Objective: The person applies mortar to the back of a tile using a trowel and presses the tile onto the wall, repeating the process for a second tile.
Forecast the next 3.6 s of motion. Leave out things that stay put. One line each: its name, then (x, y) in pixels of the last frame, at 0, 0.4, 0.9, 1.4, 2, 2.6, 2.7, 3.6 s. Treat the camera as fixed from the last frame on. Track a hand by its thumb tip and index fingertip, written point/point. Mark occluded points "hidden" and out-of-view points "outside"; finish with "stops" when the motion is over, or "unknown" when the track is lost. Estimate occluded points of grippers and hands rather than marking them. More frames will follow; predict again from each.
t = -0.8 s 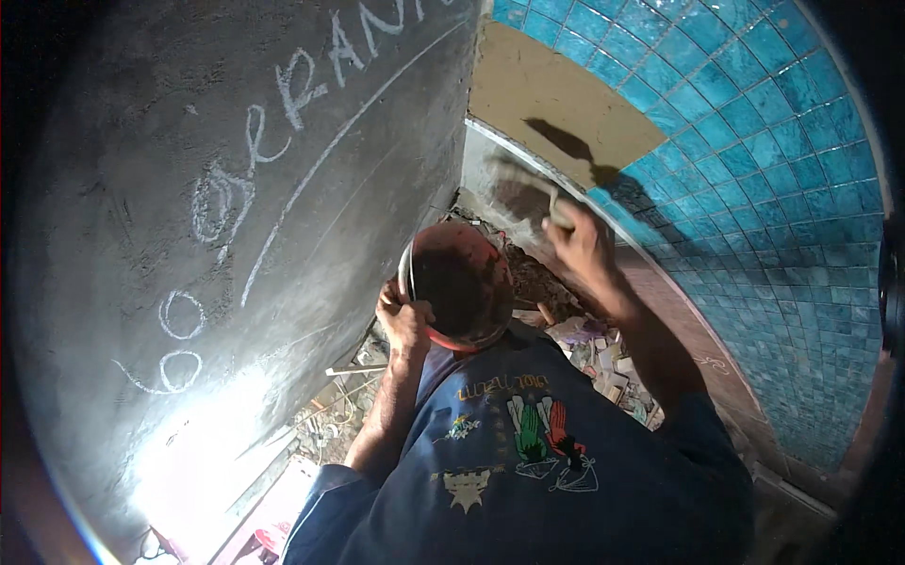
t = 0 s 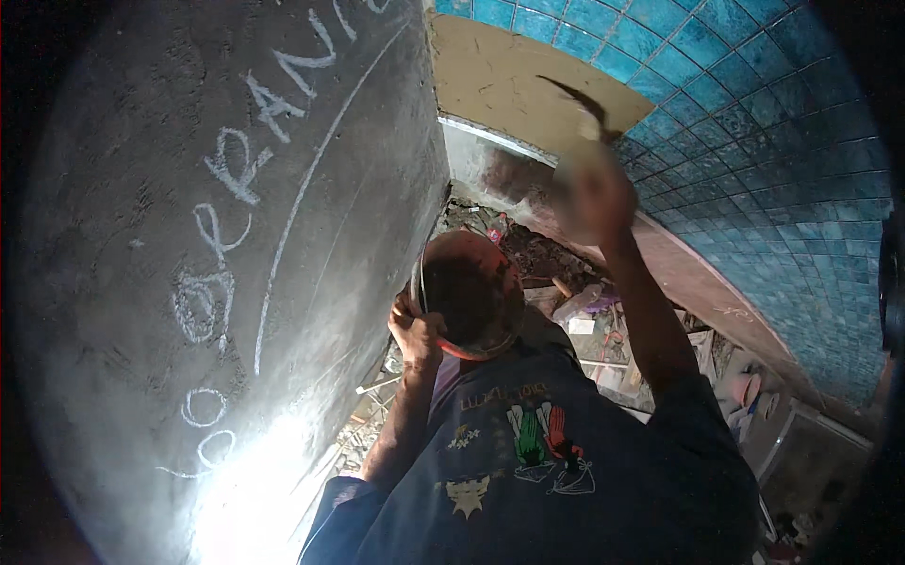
small orange mortar bucket: (468, 294) (458, 302) (477, 330) (555, 335) (575, 321) stops
wooden-handled trowel: (583, 141) (597, 262) (596, 376) hidden hidden hidden hidden hidden
left hand: (437, 319)/(418, 314) (459, 285)/(456, 270) (535, 331)/(545, 311) (473, 342)/(470, 329) (478, 327)/(475, 318) (605, 354)/(603, 346) (628, 382)/(624, 368) (651, 479)/(647, 475)
right hand: (578, 165)/(591, 149) (522, 301)/(531, 283) (603, 362)/(601, 356) (592, 348)/(594, 348) (572, 361)/(574, 360) (490, 483)/(483, 486) (497, 491)/(490, 491) outside

